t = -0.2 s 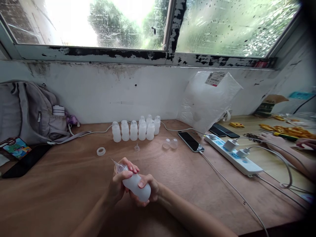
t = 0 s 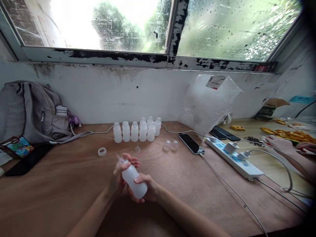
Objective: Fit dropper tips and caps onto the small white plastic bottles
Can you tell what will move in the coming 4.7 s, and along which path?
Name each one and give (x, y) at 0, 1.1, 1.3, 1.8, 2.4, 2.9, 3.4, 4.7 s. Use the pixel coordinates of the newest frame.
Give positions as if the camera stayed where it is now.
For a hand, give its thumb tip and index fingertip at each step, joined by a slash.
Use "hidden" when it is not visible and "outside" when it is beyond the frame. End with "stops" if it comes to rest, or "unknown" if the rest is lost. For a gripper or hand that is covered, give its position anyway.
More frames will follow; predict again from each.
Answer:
white plastic bottle with tip: (133, 180) (131, 168) (132, 170) (136, 177) (137, 178) (136, 179) (137, 172) (136, 175)
clear dome cap: (167, 145) (168, 145) (168, 147) (151, 155) (148, 162) (148, 162) (150, 162) (152, 173)
left hand: (130, 163)/(132, 161) (128, 155)/(138, 161) (130, 156)/(139, 165) (146, 172)/(142, 171) (147, 174)/(142, 171) (147, 175)/(143, 173) (137, 162)/(138, 159) (131, 162)/(132, 166)
right hand: (136, 176)/(127, 184) (165, 144)/(168, 142) (161, 145)/(163, 144) (154, 151)/(153, 147) (147, 158)/(145, 154) (147, 158)/(148, 157) (150, 153)/(152, 158) (145, 164)/(145, 167)

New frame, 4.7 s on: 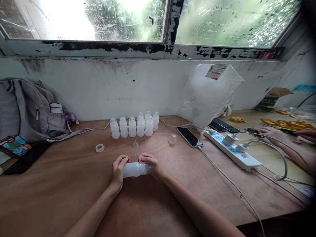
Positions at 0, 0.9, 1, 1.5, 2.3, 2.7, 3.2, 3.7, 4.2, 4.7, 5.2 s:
white plastic bottle with tip: (133, 170) (135, 164) (133, 160) (130, 159) (133, 157) (133, 104) (132, 120) (132, 120) (132, 118) stops
clear dome cap: (147, 168) (149, 160) (145, 155) (142, 155) (145, 152) (147, 99) (132, 113) stops
white screw collar ring: (100, 148) (100, 148) (100, 148) (100, 148) (100, 148) (100, 148) (100, 148) (100, 148) (100, 148) (99, 148) (117, 152)
left hand: (127, 158)/(129, 161) (131, 156)/(132, 157) (128, 153)/(128, 154) (125, 153)/(124, 153) (127, 151)/(128, 151) (118, 148)/(120, 147) (120, 149)/(121, 148) (120, 150)/(120, 149) (117, 148)/(116, 148) (112, 151)/(112, 144) (118, 153)/(119, 146)
right hand: (141, 159)/(141, 162) (150, 145)/(148, 153) (149, 144)/(147, 151) (144, 152)/(142, 150) (147, 148)/(145, 146) (146, 100)/(146, 94) (128, 113)/(128, 110) (131, 116)/(129, 113) (128, 113)/(129, 110) (136, 145)/(133, 141) (138, 148)/(135, 146)

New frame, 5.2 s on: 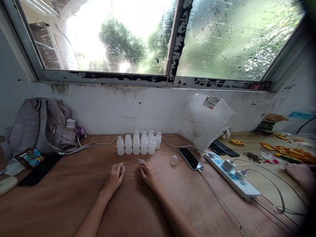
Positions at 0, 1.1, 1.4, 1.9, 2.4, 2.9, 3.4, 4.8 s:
white screw collar ring: (122, 169) (137, 172) (140, 171) stops
clear dropper tip: (141, 161) (140, 171) stops
left hand: (124, 171)/(125, 164) (141, 171)/(140, 167) (140, 170)/(140, 167) (142, 171)/(142, 166) (140, 170)/(142, 169) (140, 170)/(141, 170) (141, 172)/(141, 166) (141, 173)/(142, 169)

